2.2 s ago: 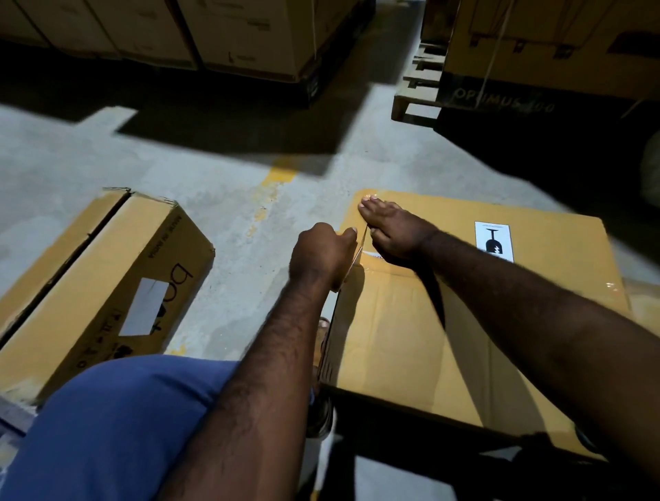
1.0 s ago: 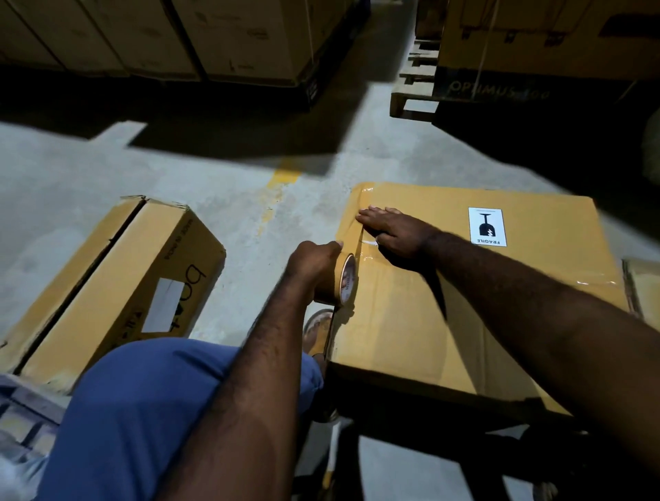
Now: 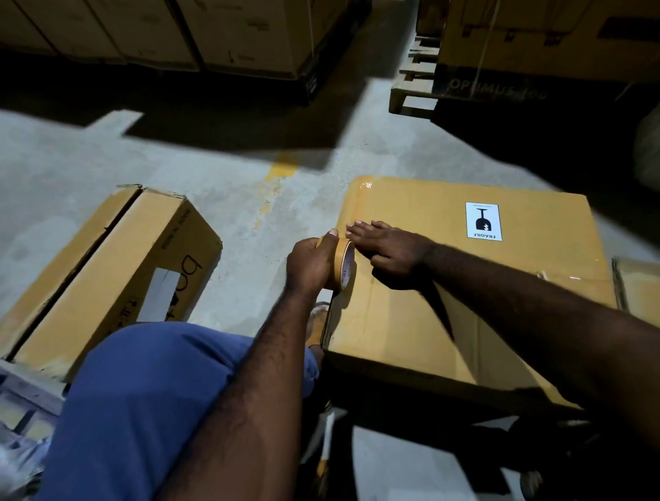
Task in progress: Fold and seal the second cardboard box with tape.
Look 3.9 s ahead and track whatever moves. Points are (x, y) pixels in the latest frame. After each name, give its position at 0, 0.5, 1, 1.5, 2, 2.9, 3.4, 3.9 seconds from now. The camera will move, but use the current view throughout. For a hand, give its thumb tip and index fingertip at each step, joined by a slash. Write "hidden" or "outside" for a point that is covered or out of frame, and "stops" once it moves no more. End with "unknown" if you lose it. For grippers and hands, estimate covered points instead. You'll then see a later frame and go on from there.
brown tape roll: (341, 263) (330, 299) (332, 300) (324, 340) (321, 352) (315, 382) stops
left hand: (333, 227)/(331, 259) (331, 258)/(318, 276) (331, 273)/(333, 293) (325, 292)/(314, 315) (312, 312)/(309, 328) (319, 341)/(298, 347) (329, 343)/(293, 335) (329, 246)/(334, 265)
right hand: (370, 257)/(349, 233) (372, 253)/(350, 232) (351, 274)/(335, 244) (351, 272)/(332, 252) (347, 282)/(333, 262) (351, 289)/(335, 271) (360, 278)/(353, 266) (364, 280)/(353, 255)

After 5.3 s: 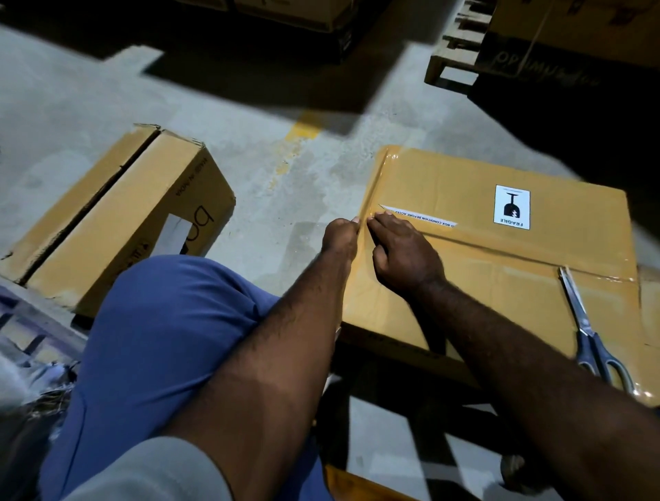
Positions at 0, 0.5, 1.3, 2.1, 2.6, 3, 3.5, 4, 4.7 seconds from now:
brown tape roll: (325, 346) (325, 346) (325, 346) (325, 346) (325, 346) (322, 373) (330, 350) (325, 359) hidden
left hand: (359, 220)/(362, 236) (358, 222)/(337, 222) (374, 218)/(368, 222) (392, 196)/(381, 194) (356, 272)/(356, 269) (338, 314)/(332, 307) (328, 311)/(319, 311) (326, 323)/(322, 318) (372, 307)/(367, 281)
right hand: (383, 250)/(374, 221) (382, 251)/(373, 220) (386, 223)/(377, 207) (377, 154)/(380, 152) (347, 237)/(343, 223) (337, 295)/(333, 287) (338, 305)/(332, 300) (330, 311)/(326, 302) (411, 302)/(402, 269)

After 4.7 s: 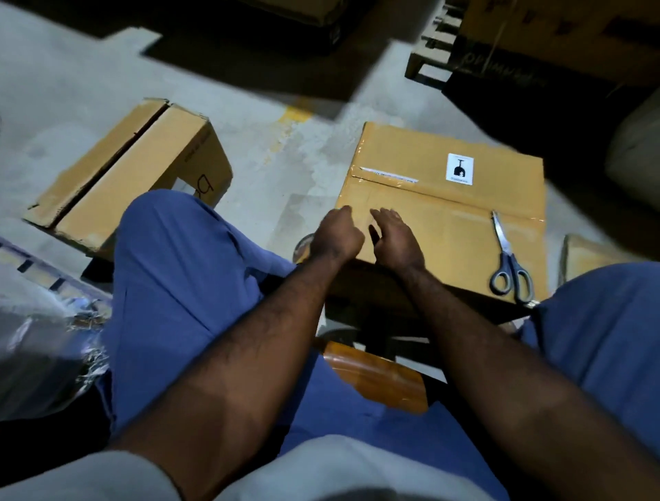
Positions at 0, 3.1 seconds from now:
blue-handled scissors: (507, 258) (382, 266)
left hand: (350, 232)/(348, 217) (316, 257)/(309, 264)
right hand: (380, 235)/(374, 212) (400, 274)/(391, 280)

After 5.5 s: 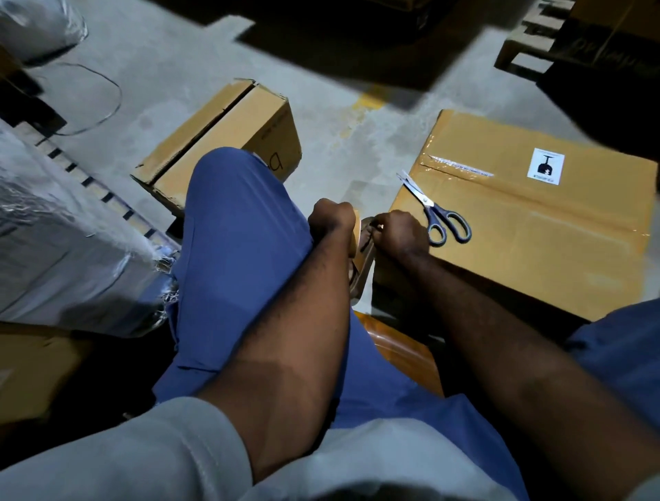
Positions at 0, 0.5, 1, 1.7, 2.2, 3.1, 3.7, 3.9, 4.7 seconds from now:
brown tape roll: (354, 229) (360, 229) (361, 226) (391, 218) (403, 214) outside outside outside (607, 403)
blue-handled scissors: (433, 209) (433, 209) (422, 201) (430, 209) (442, 217) outside outside outside (620, 396)
left hand: (338, 209)/(332, 210) (347, 205)/(346, 210) (344, 204)/(346, 204) (384, 195)/(387, 191) (410, 187)/(389, 171) (639, 169)/(659, 174) outside outside (580, 379)/(584, 374)
right hand: (373, 229)/(373, 228) (385, 244)/(371, 229) (408, 219)/(405, 201) (444, 235)/(450, 222) (443, 233)/(461, 229) outside outside outside (599, 405)/(618, 411)

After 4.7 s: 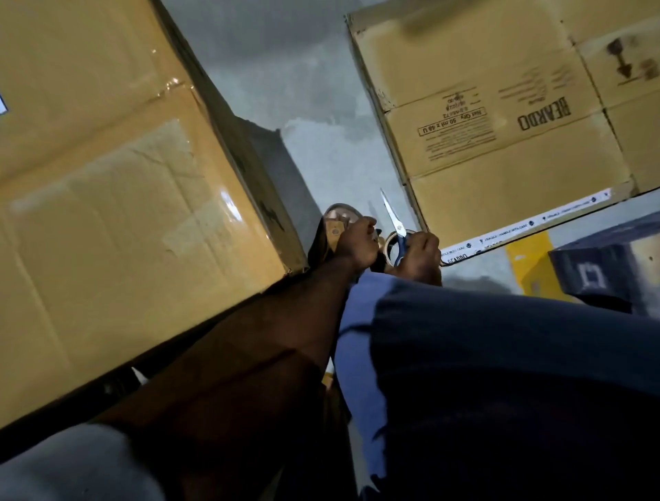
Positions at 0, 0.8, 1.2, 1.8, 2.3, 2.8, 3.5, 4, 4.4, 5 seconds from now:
cardboard box with fragile label: (119, 196) (119, 196) (119, 196) (123, 192) (116, 177) outside (62, 140) (68, 138) (8, 111) (111, 193)
left hand: (364, 248)/(366, 233) (366, 128)/(391, 92) outside outside outside outside outside outside outside outside
right hand: (392, 257)/(408, 245) (402, 143)/(401, 80) outside (30, 121)/(104, 75) (2, 21)/(168, 42) outside/(122, 12) (36, 33)/(109, 33) outside/(150, 56) outside/(124, 55) (230, 147)/(191, 165)

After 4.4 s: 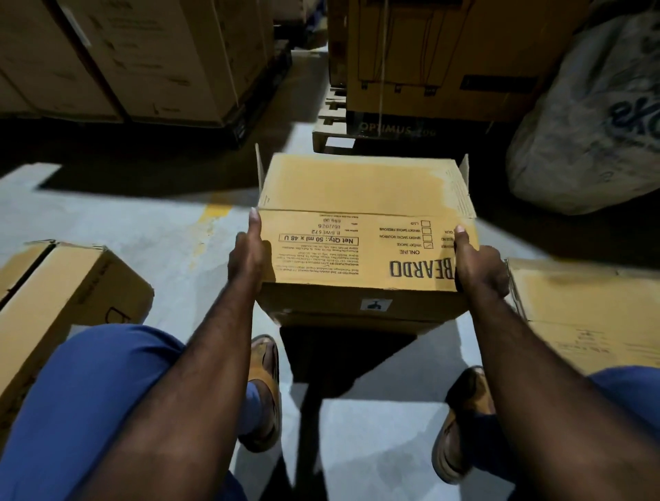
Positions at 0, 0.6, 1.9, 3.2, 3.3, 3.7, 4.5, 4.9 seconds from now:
cardboard box with fragile label: (366, 248) (365, 295) (367, 302) (364, 285) (363, 287) (362, 293) (361, 303) (364, 302)
left hand: (242, 208)/(264, 234) (250, 301)/(265, 310) (274, 330)/(254, 288) (296, 213)/(300, 191) (317, 219)/(307, 196) (347, 327)/(339, 328) (334, 283)/(338, 250) (351, 235)/(339, 211)
right hand: (464, 228)/(468, 260) (495, 307)/(466, 306) (462, 345)/(474, 309) (419, 227)/(440, 213) (410, 227)/(424, 213) (379, 333)/(386, 335) (400, 273)/(394, 245) (370, 234)/(382, 213)

